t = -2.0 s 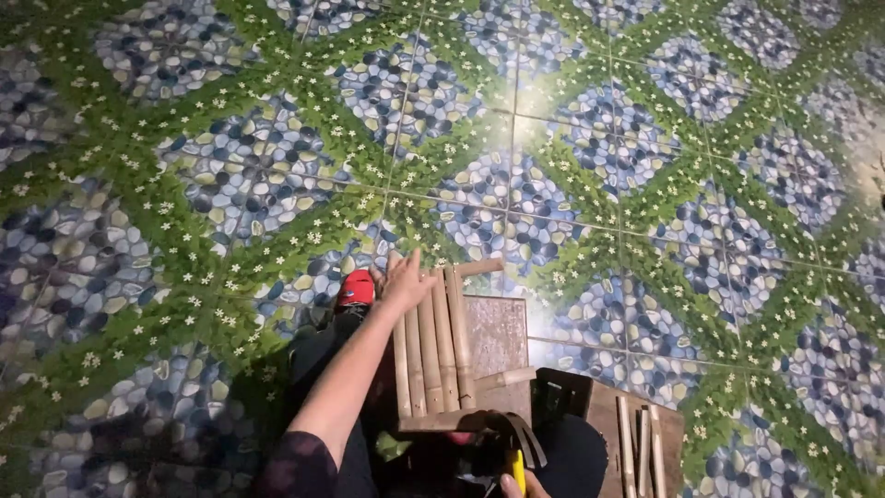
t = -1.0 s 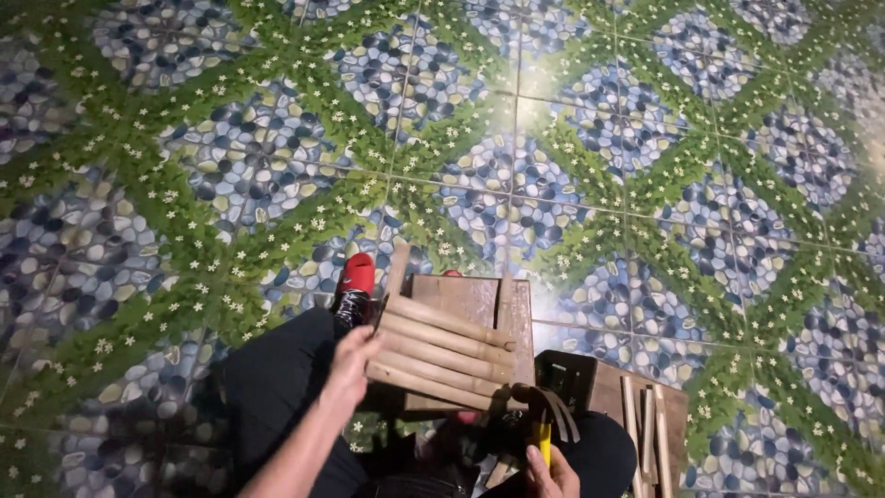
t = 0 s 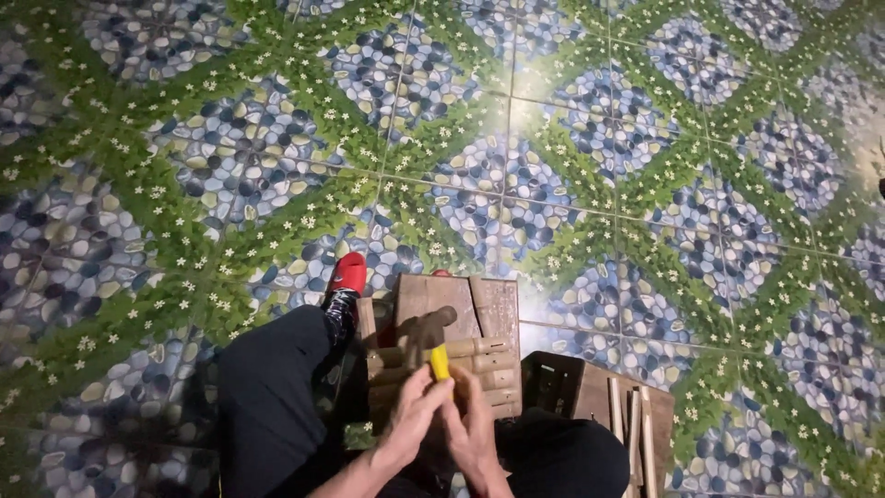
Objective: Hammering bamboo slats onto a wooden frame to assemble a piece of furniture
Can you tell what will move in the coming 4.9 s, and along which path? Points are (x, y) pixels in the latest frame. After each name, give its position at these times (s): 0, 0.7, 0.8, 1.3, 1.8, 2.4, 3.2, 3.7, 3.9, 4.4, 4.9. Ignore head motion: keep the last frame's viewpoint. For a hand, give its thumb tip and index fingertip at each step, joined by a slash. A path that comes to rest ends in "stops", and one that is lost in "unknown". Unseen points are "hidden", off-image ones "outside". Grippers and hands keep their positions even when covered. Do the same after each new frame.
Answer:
claw hammer with yellow and black handle: (440, 362) (435, 319) (448, 329) (487, 348) (493, 343) (498, 344) (499, 343) (498, 342) (501, 340) (495, 346) (492, 346)
left hand: (450, 384)/(453, 378) (441, 326)/(437, 325) (452, 338)/(448, 334) (484, 363)/(479, 348) (489, 361)/(475, 359) (487, 358)/(480, 352) (487, 361)/(485, 351) (487, 361)/(480, 352) (492, 360)/(483, 350) (488, 356)/(482, 344) (485, 353)/(483, 342)
right hand: (443, 395)/(447, 369) (417, 379)/(445, 329) (419, 375)/(437, 328) (437, 374)/(427, 337) (436, 371)/(427, 335) (438, 370)/(431, 336) (440, 368)/(437, 336) (441, 366)/(440, 335) (442, 366)/(441, 336) (443, 364)/(444, 335) (445, 364)/(449, 337)

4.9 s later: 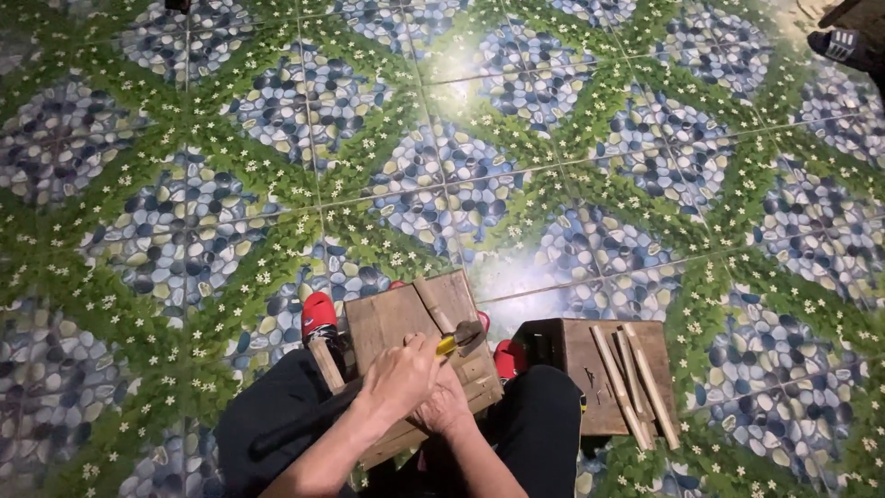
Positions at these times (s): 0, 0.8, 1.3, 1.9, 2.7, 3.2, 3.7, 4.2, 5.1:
left hand: (440, 356)/(436, 345) (443, 361)/(438, 345) (439, 362)/(436, 347) (439, 363)/(436, 345) (435, 361)/(435, 345) (434, 368)/(434, 336) (435, 365)/(433, 346) (429, 367)/(431, 339) (421, 361)/(421, 350)

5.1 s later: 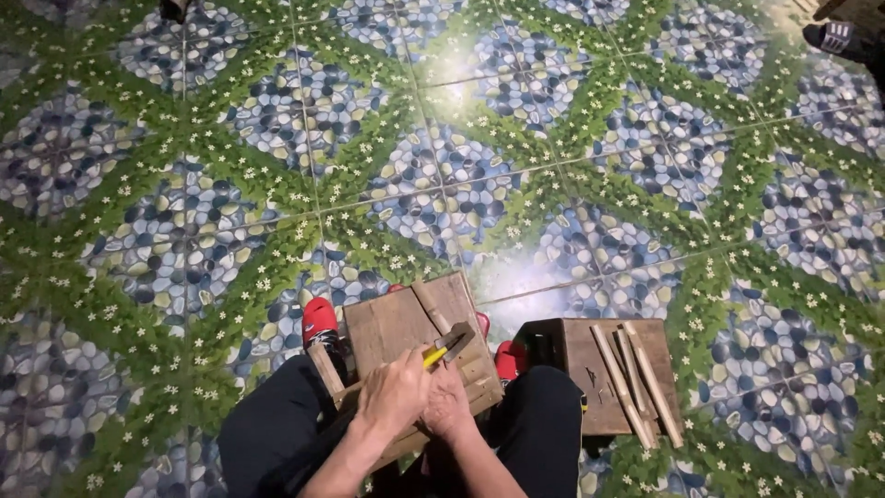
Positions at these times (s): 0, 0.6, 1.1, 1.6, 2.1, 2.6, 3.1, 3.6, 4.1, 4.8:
right hand: (413, 374)/(410, 362) (415, 376)/(415, 369) (413, 367)/(418, 362) (415, 370)/(413, 367) (414, 377)/(412, 366) (416, 368)/(415, 372) (418, 372)/(420, 365) (429, 373)/(428, 352) (447, 364)/(435, 349) (414, 373)/(413, 368)

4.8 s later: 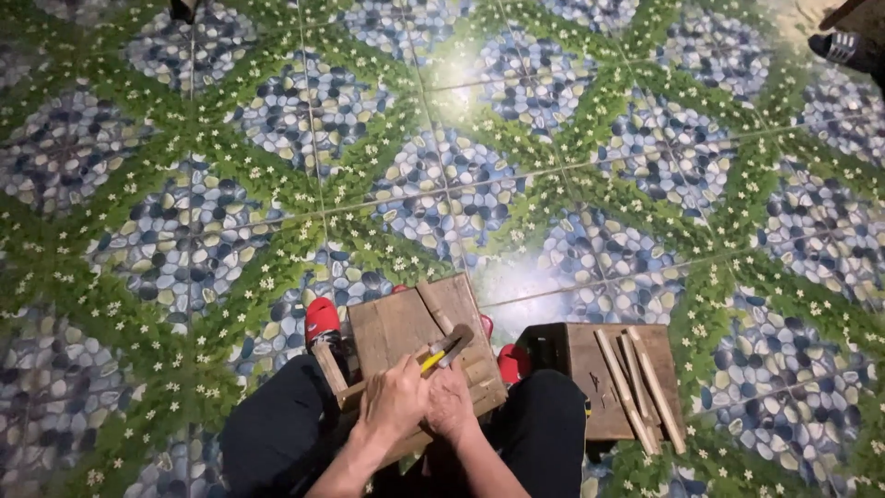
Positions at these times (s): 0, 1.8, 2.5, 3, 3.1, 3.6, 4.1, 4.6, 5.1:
right hand: (414, 375)/(413, 370) (417, 367)/(421, 357) (420, 370)/(402, 368) (412, 375)/(411, 369) (411, 373)/(410, 362) (428, 356)/(439, 348) (408, 375)/(408, 360) (421, 372)/(419, 357) (411, 371)/(406, 356)

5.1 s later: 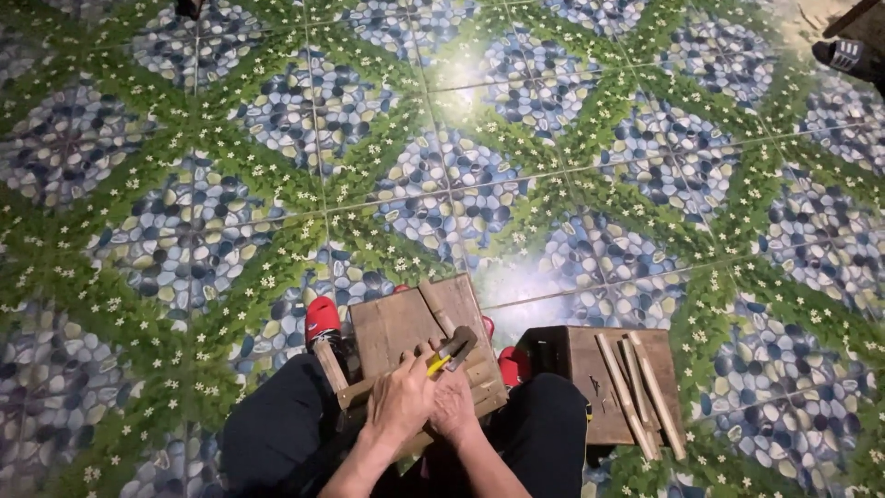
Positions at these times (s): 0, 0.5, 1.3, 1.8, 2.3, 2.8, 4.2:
left hand: (434, 374)/(427, 350) (436, 374)/(428, 354) (437, 376)/(427, 359) (438, 377)/(429, 373) (438, 374)/(426, 367) (442, 378)/(428, 374) (439, 372)/(433, 374)
right hand: (414, 370)/(409, 356) (409, 371)/(406, 349) (411, 374)/(410, 357) (411, 372)/(412, 357) (413, 369)/(413, 359) (413, 369)/(412, 359) (428, 354)/(436, 348)

